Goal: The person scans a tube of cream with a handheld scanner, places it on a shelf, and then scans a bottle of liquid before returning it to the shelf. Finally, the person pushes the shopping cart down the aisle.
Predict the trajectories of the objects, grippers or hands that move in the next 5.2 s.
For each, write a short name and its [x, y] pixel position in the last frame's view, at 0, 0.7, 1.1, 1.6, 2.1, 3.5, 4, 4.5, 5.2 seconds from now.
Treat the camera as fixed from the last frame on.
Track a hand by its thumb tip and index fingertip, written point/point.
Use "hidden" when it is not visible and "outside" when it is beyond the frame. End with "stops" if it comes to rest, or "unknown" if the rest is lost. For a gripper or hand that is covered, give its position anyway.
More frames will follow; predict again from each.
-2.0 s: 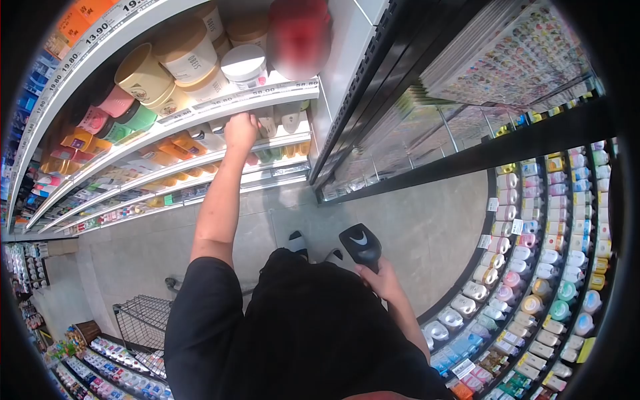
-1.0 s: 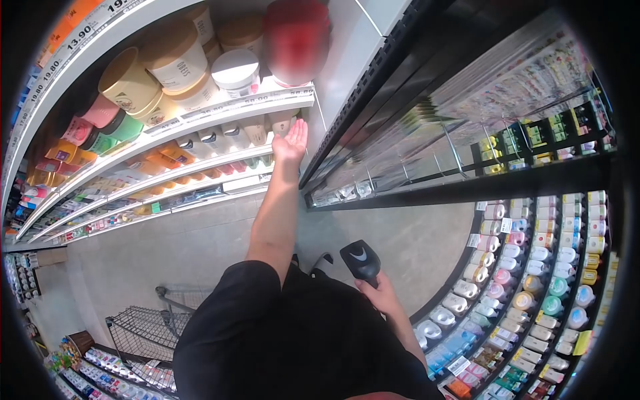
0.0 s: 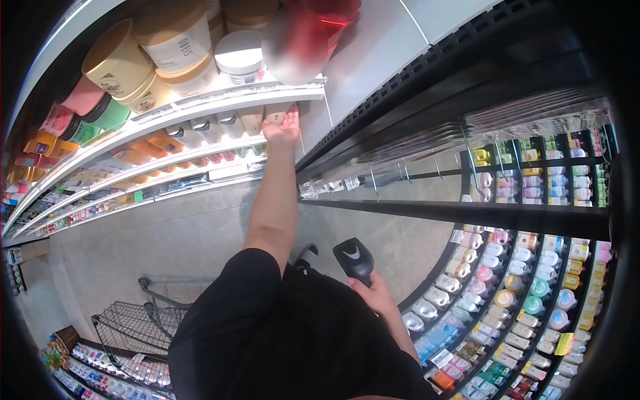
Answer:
left hand: [262, 117]/[281, 106] [262, 124]/[284, 117] [295, 141]/[290, 131] [284, 109]/[276, 101] [282, 105]/[280, 82] [280, 104]/[273, 90] stops

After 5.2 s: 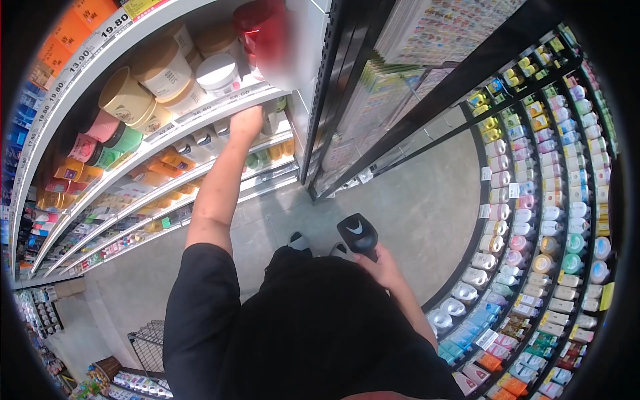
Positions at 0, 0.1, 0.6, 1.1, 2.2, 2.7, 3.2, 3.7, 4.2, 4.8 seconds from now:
black handheld barcode scanner: [358, 234] [359, 235] [348, 233] [326, 291] outside [227, 395] [245, 381] [236, 383] outside [284, 397]
green pump bottle: hidden hidden hidden hidden [227, 364] [227, 364] [229, 340] [212, 356] outside outside
wire shopping cart: [149, 347] [149, 347] [149, 347] [149, 347] outside [216, 389] [215, 368] [206, 374] [195, 399] [117, 299]
left hand: [261, 108]/[259, 95] [263, 109]/[258, 95] [291, 223]/[290, 217] [296, 300]/[292, 297] outside outside [235, 346]/[225, 340] [222, 359]/[210, 355] outside outside/[221, 387]
right hand: [356, 258]/[357, 246] [357, 258]/[358, 246] [352, 258]/[352, 241] [344, 306]/[333, 293] outside outside/[241, 397] [255, 399]/[253, 393] [248, 398]/[244, 393] outside outside

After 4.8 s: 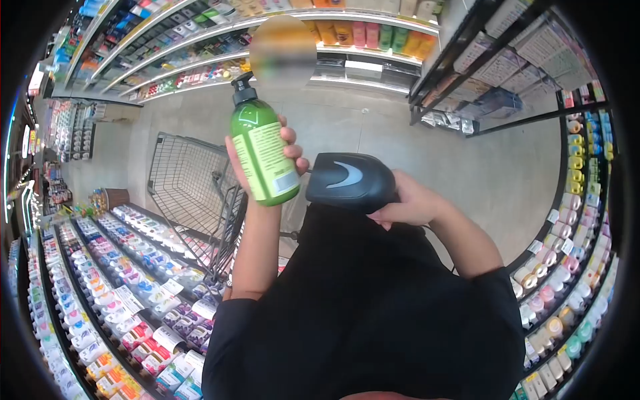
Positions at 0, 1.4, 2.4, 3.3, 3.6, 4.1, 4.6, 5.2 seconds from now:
black handheld barcode scanner: [350, 182] [473, 88] [473, 94] [475, 93] [475, 95] [475, 92] [474, 88] [479, 91]
green pump bottle: [262, 148] [431, 20] [447, 11] [443, 10] stops
left hand: [223, 141]/[280, 117] [436, 31]/[432, 12] [451, 19]/outside [451, 15]/[441, 13] [452, 16]/[442, 13] [447, 16]/[433, 9] [432, 10]/[421, 6] [430, 6]/[425, 12]
right hand: [370, 217]/[360, 205] [465, 99]/[467, 104] [463, 102]/[466, 105] [464, 97]/[465, 103] [464, 100]/[466, 104] [465, 99]/[467, 103] [465, 95]/[467, 97] [471, 98]/[472, 100]

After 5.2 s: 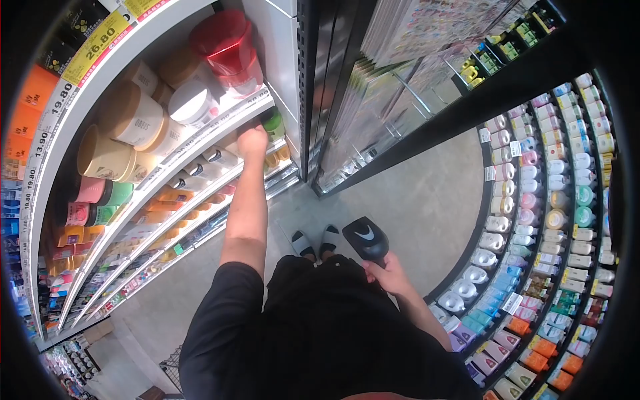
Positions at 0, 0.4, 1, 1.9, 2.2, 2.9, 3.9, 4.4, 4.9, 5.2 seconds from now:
black handheld barcode scanner: [366, 239] [365, 234] [359, 231] [359, 229] [357, 229] [357, 229] [322, 250] [318, 293] [341, 309] [346, 323]
left hand: [257, 124]/[258, 132] [256, 133]/[250, 138] [248, 135]/[245, 141] [245, 132]/[253, 140] [244, 130]/[251, 137] [243, 133]/[234, 135] [277, 281]/[272, 278] [295, 282]/[290, 277] [311, 310]/[308, 306] [329, 354]/[329, 354]
right hand: [363, 263]/[365, 257] [364, 257]/[366, 255] [360, 256]/[362, 253] [361, 252]/[359, 248] [360, 253]/[359, 247] [360, 253]/[357, 244] [335, 273]/[329, 260] [332, 314]/[321, 297] [359, 321]/[349, 312] [365, 329]/[355, 325]

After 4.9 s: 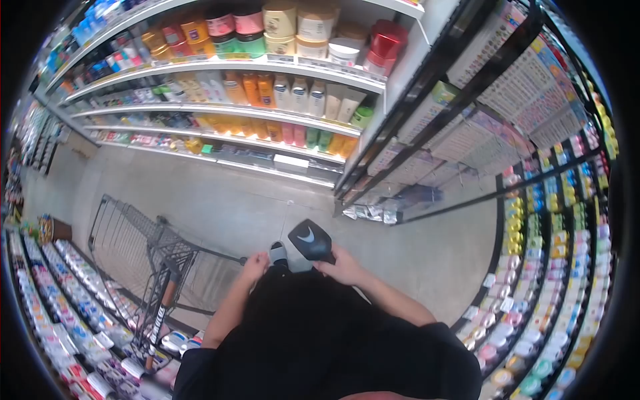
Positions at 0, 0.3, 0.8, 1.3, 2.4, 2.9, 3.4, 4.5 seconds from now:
black handheld barcode scanner: [311, 242] [298, 267] [214, 304] [144, 290] [141, 235] [116, 231] [96, 222] [64, 199]
wire shopping cart: [140, 255] [140, 255] [140, 255] [150, 256] [149, 243] [134, 239] [118, 224] [90, 210]
left hand: [267, 258]/[266, 256] [238, 314]/[237, 316] [159, 354]/[156, 350] [150, 345]/[156, 348] [151, 308]/[157, 310] [129, 295]/[134, 300] [100, 281]/[105, 286] [63, 242]/[66, 247]
right hand: [315, 265]/[313, 253] [307, 287]/[302, 278] [232, 320]/[230, 316] [153, 304]/[153, 297] [153, 243]/[152, 236] [124, 238]/[126, 229] [102, 230]/[104, 224] [66, 204]/[68, 200]

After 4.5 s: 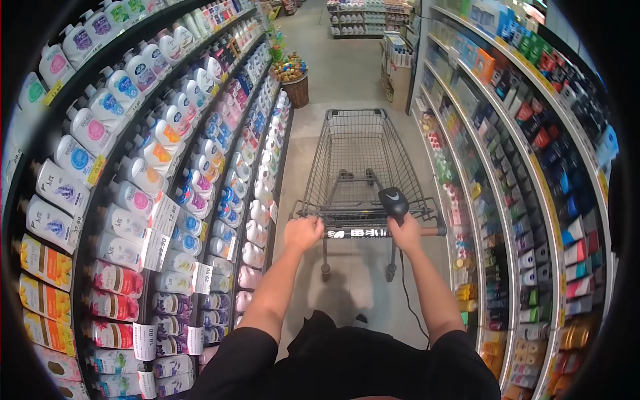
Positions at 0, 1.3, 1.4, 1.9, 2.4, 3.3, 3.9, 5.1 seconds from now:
black handheld barcode scanner: [394, 203] [369, 95] [369, 90] [367, 75] [361, 63] [360, 54] stops
wire shopping cart: [360, 175] [342, 77] [344, 72] [343, 59] [335, 52] [365, 47] [367, 48] [338, 54]
left hand: [320, 221]/[315, 226] [321, 105]/[317, 112] [323, 100]/[320, 107] [325, 81]/[321, 87] [323, 68]/[320, 72] [328, 64]/[326, 69] [333, 61]/[331, 66] [298, 166]/[298, 172]
right hand: [391, 219]/[395, 215] [368, 101]/[370, 102] [368, 97]/[370, 98] [366, 81]/[368, 81] [359, 68]/[361, 70] [361, 58]/[365, 59] [366, 56]/[369, 57] [361, 60]/[362, 60]

